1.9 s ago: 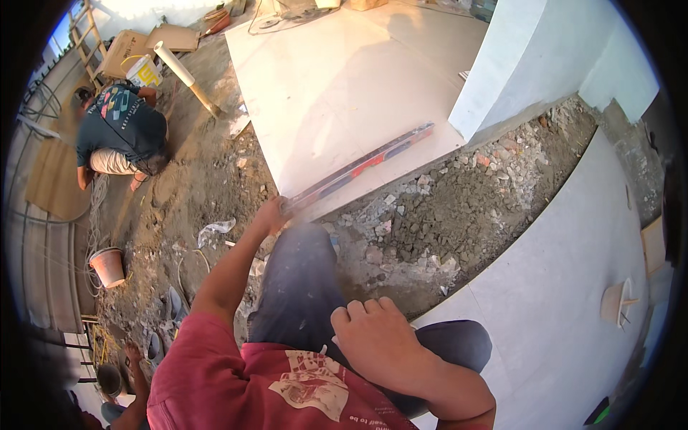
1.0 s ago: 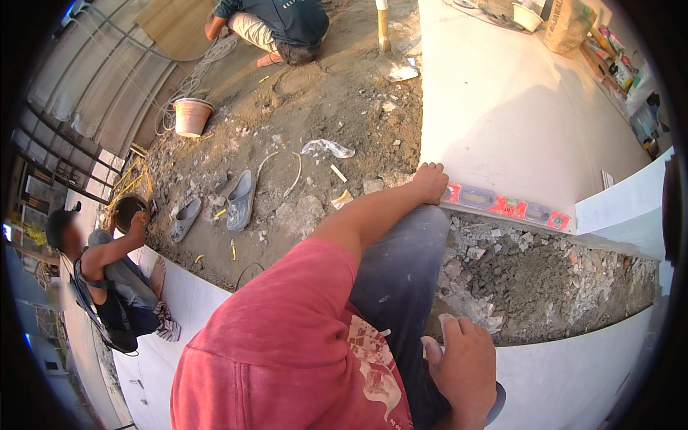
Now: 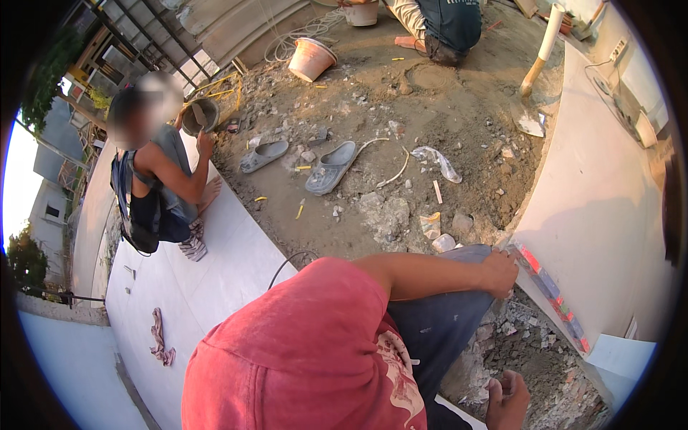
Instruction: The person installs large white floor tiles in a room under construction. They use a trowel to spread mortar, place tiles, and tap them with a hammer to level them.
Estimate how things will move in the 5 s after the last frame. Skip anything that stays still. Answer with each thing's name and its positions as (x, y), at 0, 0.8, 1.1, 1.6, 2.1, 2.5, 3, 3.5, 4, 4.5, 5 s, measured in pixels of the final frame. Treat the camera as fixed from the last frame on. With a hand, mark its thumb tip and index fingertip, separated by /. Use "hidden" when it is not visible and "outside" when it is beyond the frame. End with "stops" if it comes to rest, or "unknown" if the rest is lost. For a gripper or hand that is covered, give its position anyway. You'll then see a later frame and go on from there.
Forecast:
left hand: (505, 295)/(506, 273) (502, 287)/(502, 272) (503, 287)/(503, 272) (504, 288)/(504, 273) (500, 286)/(501, 275) (501, 288)/(501, 276) (502, 289)/(502, 273) (501, 291)/(501, 273) (495, 292)/(499, 268) (490, 287)/(497, 261) (500, 297)/(506, 268)
right hand: (497, 382)/(508, 373) (498, 371)/(502, 365) (500, 370)/(505, 364) (501, 370)/(506, 365) (504, 368)/(506, 362) (500, 369)/(505, 365) (495, 367)/(503, 364) (493, 366)/(500, 368) (491, 357)/(494, 358) (484, 357)/(482, 356) (480, 366)/(482, 361)

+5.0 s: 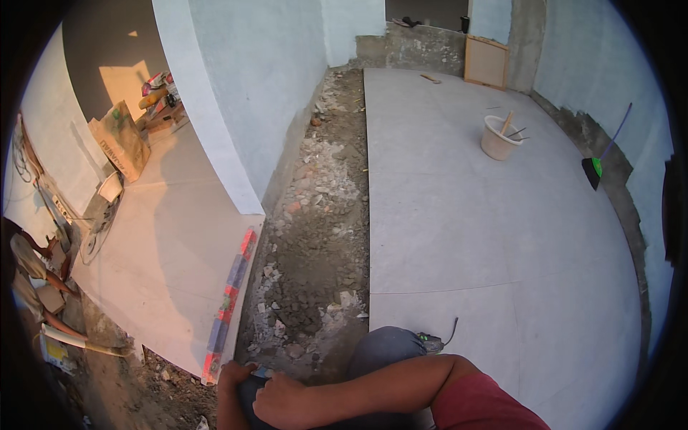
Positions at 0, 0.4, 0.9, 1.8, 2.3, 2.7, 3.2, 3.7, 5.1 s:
left hand: (257, 367)/(236, 370) (251, 367)/(235, 371) (268, 334)/(248, 335) (260, 356)/(241, 356) (266, 368)/(245, 363) (254, 374)/(242, 378) outside outside outside
right hand: (275, 413)/(276, 407) (271, 414)/(273, 410) (250, 398)/(251, 392) (262, 402)/(263, 396) (280, 402)/(281, 397) (284, 408)/(286, 401) (278, 399)/(274, 389) (283, 388)/(283, 376) (285, 370)/(290, 366)

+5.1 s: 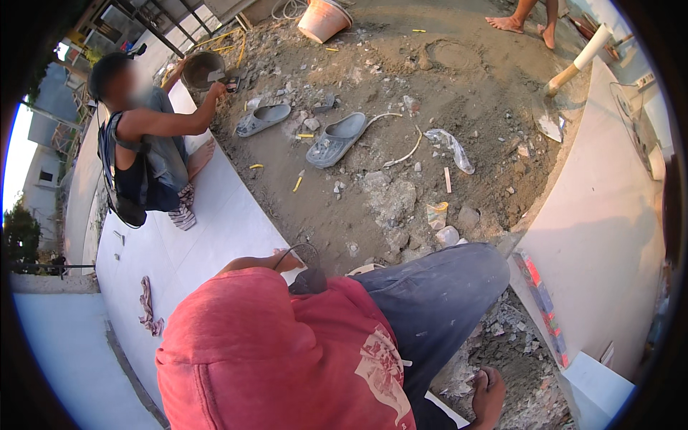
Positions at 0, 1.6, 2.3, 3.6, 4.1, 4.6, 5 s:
left hand: (326, 281)/(318, 279) (319, 272)/(312, 269) (389, 216)/(378, 208) (320, 413)/(362, 337) (422, 163)/(397, 145) (399, 83)/(371, 84) outside/(452, 0)
right hand: (482, 375)/(480, 373) (484, 376)/(486, 371) (475, 401)/(480, 395) outside (511, 400)/(493, 395) (569, 252)/(554, 261) (615, 141)/(608, 148)

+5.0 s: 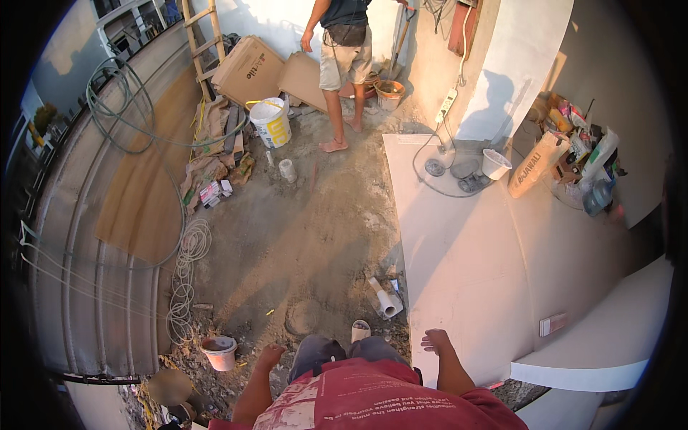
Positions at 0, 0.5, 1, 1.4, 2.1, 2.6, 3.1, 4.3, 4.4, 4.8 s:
wooden-handled trowel: hidden hidden hidden hidden hidden (360, 71) (360, 71) (361, 68) (355, 67) (321, 95)
left hand: (284, 350)/(280, 349) (253, 284)/(254, 290) (278, 191)/(274, 197) (303, 182)/(302, 184) (316, 147)/(314, 156) (332, 108)/(330, 119) (321, 130)/(319, 141) (356, 99)/(359, 109) (358, 102)/(363, 113) (356, 130)/(363, 142)
right hand: (426, 332)/(424, 334) (413, 284)/(408, 287) (396, 247)/(394, 251) (417, 168)/(415, 173) (395, 190)/(394, 191) (398, 111)/(398, 114) (382, 90)/(383, 92) (362, 68)/(365, 70) (358, 65)/(360, 68) (332, 87)/(333, 92)

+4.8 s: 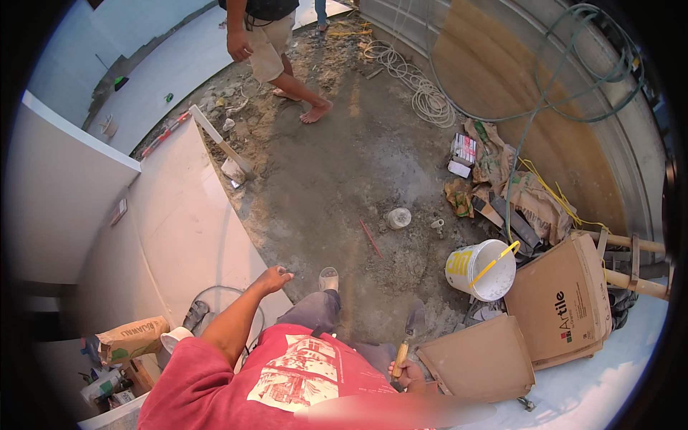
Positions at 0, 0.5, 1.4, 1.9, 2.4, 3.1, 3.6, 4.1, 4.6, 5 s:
wooden-handled trowel: (407, 339) (394, 245) (391, 96) (387, 77) (338, 11) (259, 24) (215, 62) (211, 71) (205, 77) (217, 66)
left hand: (292, 277)/(282, 273) (276, 227)/(268, 228) (276, 136)/(273, 152) (287, 59)/(283, 71) (280, 44)/(273, 56) (273, 39)/(274, 48) (268, 43)/(269, 51) stops
right hand: (399, 362)/(397, 359) (387, 262)/(382, 272) (388, 106)/(392, 110) (385, 88)/(390, 92) (340, 12)/(342, 14) (260, 18)/(262, 16) (215, 56)/(213, 55) (211, 66)/(209, 64) (205, 72)/(204, 69) (218, 60)/(215, 59)

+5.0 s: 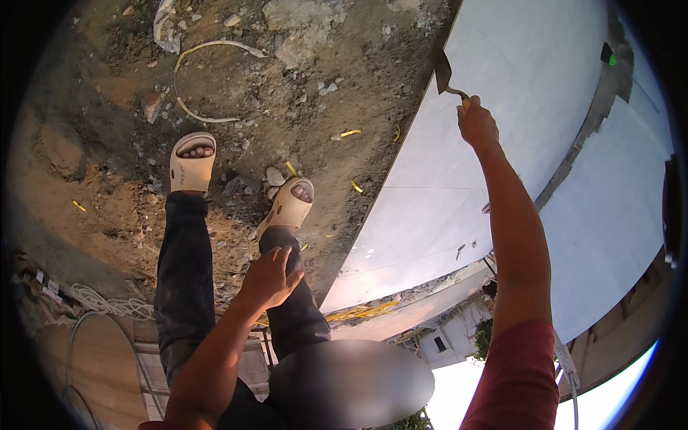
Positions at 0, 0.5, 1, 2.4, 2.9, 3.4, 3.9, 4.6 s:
wooden-handled trowel: (448, 86) (417, 134) (391, 202) (381, 179) (411, 136) (395, 124) (390, 114) (428, 58)
left hand: (300, 273)/(285, 247) (294, 273)/(280, 249) (294, 273)/(279, 251) (281, 282)/(268, 258) (287, 282)/(272, 258) stops
right hand: (459, 108)/(473, 107) (428, 157)/(441, 155) (402, 220)/(412, 217) (361, 189)/(363, 200) (392, 140)/(388, 153) (377, 127)/(374, 142) (373, 120)/(377, 133) (409, 60)/(402, 78)

